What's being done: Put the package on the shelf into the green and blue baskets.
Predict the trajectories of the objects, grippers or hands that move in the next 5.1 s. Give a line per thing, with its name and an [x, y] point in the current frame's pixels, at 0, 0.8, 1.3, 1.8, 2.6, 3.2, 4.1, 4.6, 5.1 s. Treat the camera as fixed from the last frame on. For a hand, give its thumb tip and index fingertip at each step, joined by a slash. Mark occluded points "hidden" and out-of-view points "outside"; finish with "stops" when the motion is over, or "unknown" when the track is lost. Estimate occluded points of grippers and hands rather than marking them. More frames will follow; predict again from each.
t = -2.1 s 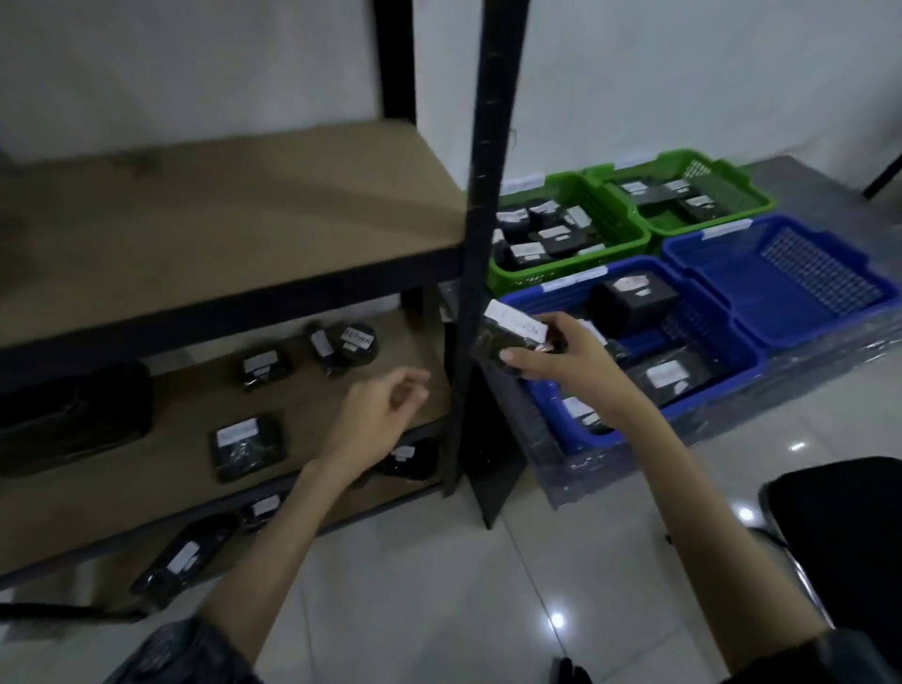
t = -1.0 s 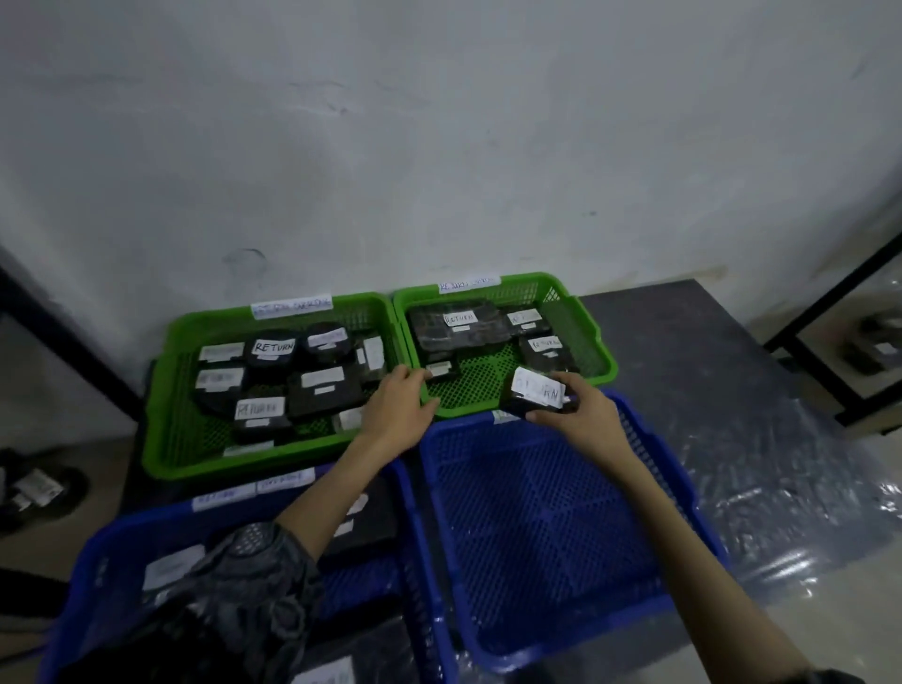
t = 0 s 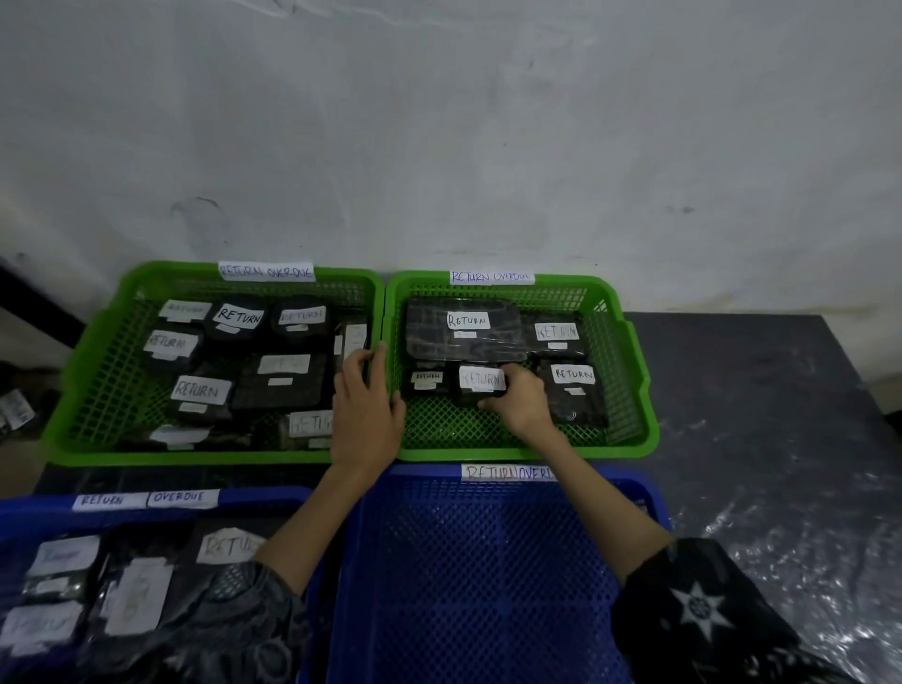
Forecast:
left hand: [394, 392]/[379, 345] [391, 414]/[367, 375] outside outside outside outside outside outside outside
right hand: [480, 404]/[493, 383] [461, 386]/[489, 357] [54, 568]/[79, 525] outside outside outside outside outside outside

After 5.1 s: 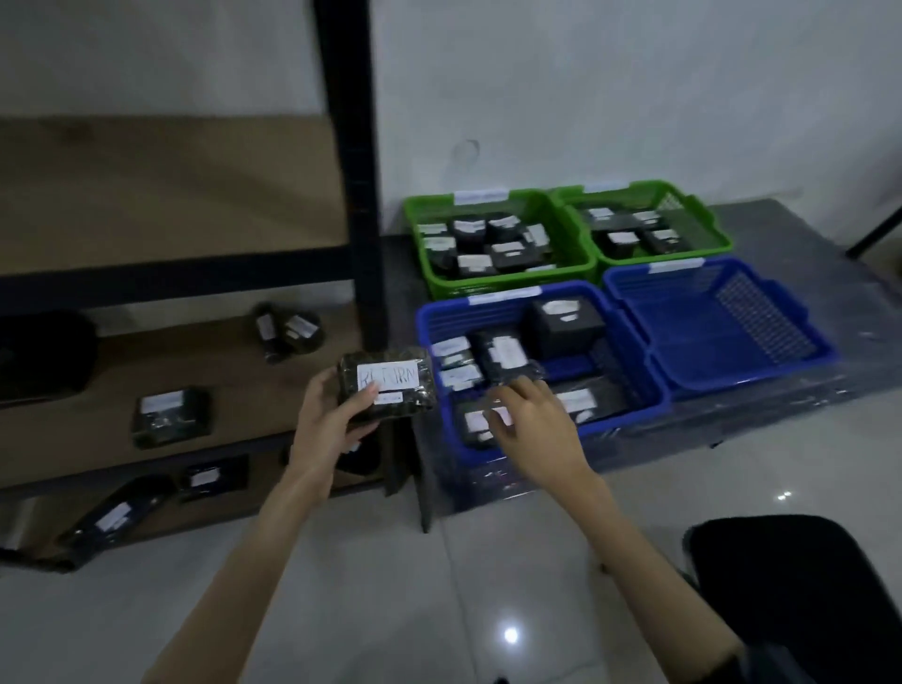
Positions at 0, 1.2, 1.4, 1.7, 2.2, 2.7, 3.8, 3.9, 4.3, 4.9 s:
shiny rectangular black package with RETURN label: [386, 384] [645, 228] [630, 236] [630, 242] [625, 254] [661, 222] [645, 255] stops
left hand: [376, 386]/[354, 370] [645, 217]/[612, 212] [630, 222]/[600, 216] [629, 232]/[599, 225] [628, 247]/[597, 250] [657, 214]/[644, 203] [644, 240]/[637, 233] [647, 239]/[643, 231] [648, 265]/[647, 228] [640, 264]/[641, 230]
right hand: [492, 412]/[492, 398] [716, 232]/[721, 214] [717, 240]/[723, 220] [714, 244]/[720, 226] [706, 243]/[720, 224] [701, 232]/[708, 225] [705, 240]/[711, 238] stops

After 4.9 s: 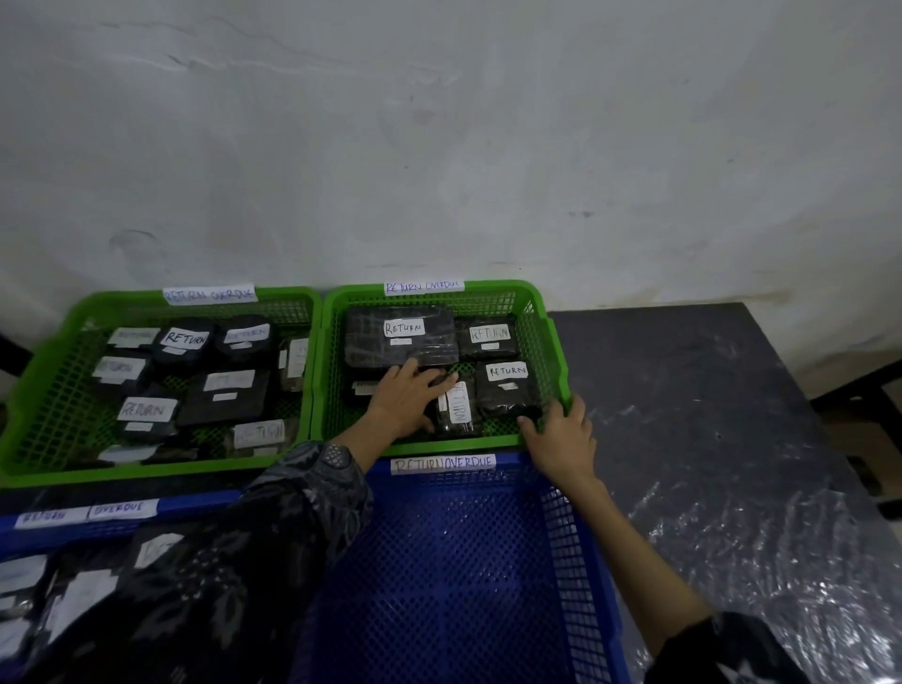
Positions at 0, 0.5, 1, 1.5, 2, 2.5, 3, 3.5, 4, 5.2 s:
left hand: [439, 423]/[457, 366] [442, 419]/[446, 368] [454, 422]/[443, 367] [399, 405]/[394, 370] [194, 500]/[206, 460] outside outside outside outside outside
right hand: [521, 416]/[549, 404] [524, 415]/[550, 400] [524, 414]/[547, 408] [523, 417]/[545, 414] [319, 440]/[327, 423] outside outside outside outside/[1, 458] outside

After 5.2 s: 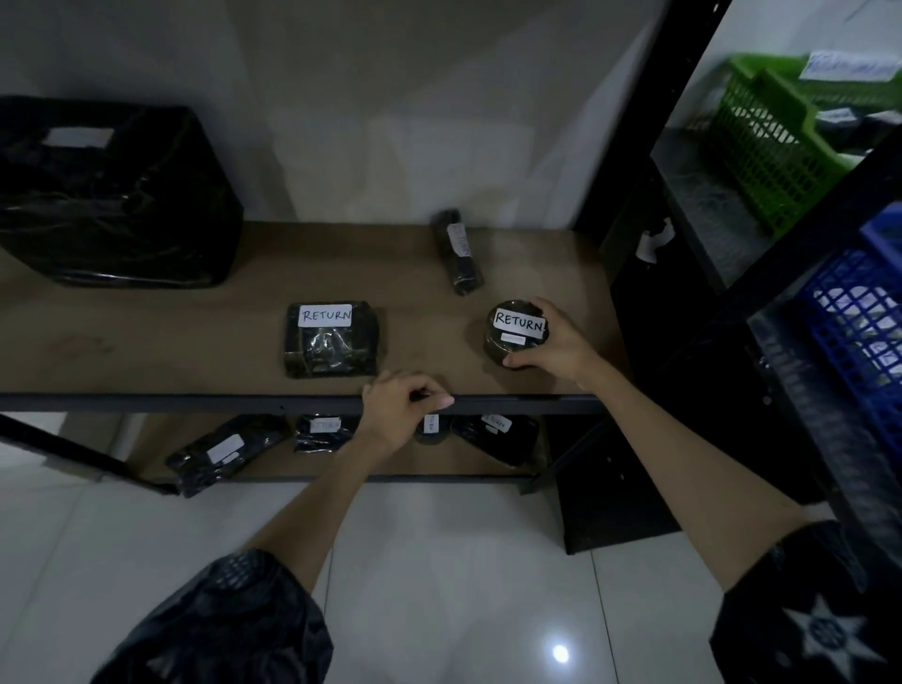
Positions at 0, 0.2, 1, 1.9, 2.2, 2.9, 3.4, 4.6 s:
round black package with RETURN label: [517, 331] [521, 330] outside outside outside outside outside outside
left hand: [450, 397]/[447, 398] [429, 403]/[434, 394] outside/[883, 220] outside outside outside outside outside
right hand: [501, 373]/[525, 309] [509, 373]/[531, 308] outside outside outside outside outside outside

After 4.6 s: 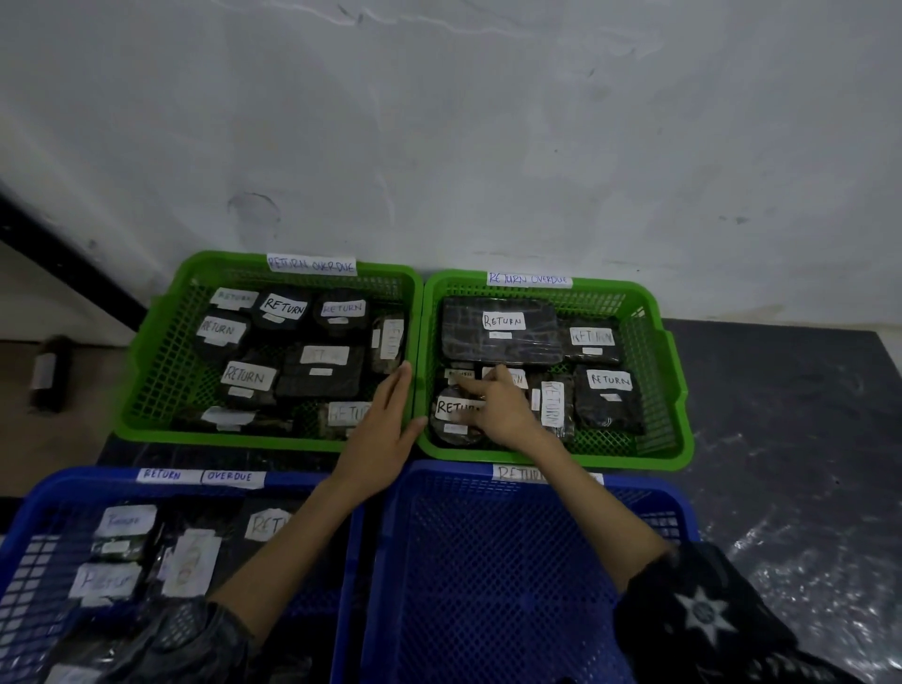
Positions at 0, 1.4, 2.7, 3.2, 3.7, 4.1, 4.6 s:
left hand: [426, 412]/[405, 355] [225, 506]/[234, 491] outside outside outside outside outside
right hand: [450, 414]/[457, 375] [311, 478]/[321, 441] outside outside outside [7, 541]/[15, 517] [22, 541]/[24, 515]

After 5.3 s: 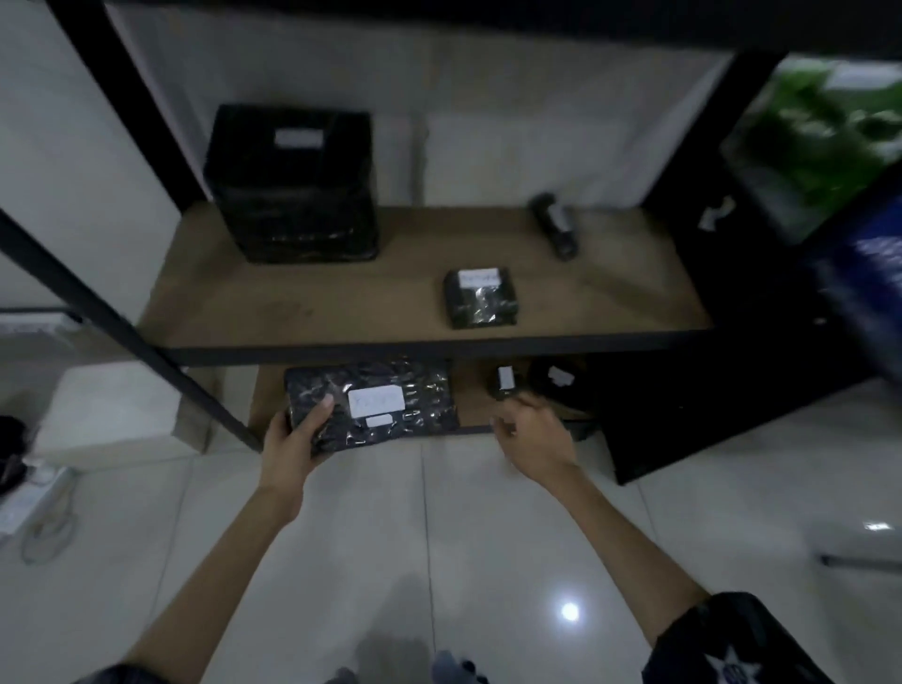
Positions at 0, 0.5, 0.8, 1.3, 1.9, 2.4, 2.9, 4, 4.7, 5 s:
long flat black plastic-wrapped package: [372, 403] outside outside outside outside outside outside outside hidden hidden
left hand: [331, 401]/[323, 393] [781, 230]/[685, 232] outside outside outside outside outside outside [800, 308]/[775, 301] [561, 331]/[550, 327]
right hand: [497, 419]/[497, 421] outside outside outside outside outside outside outside [837, 289]/[813, 301] [626, 323]/[612, 328]

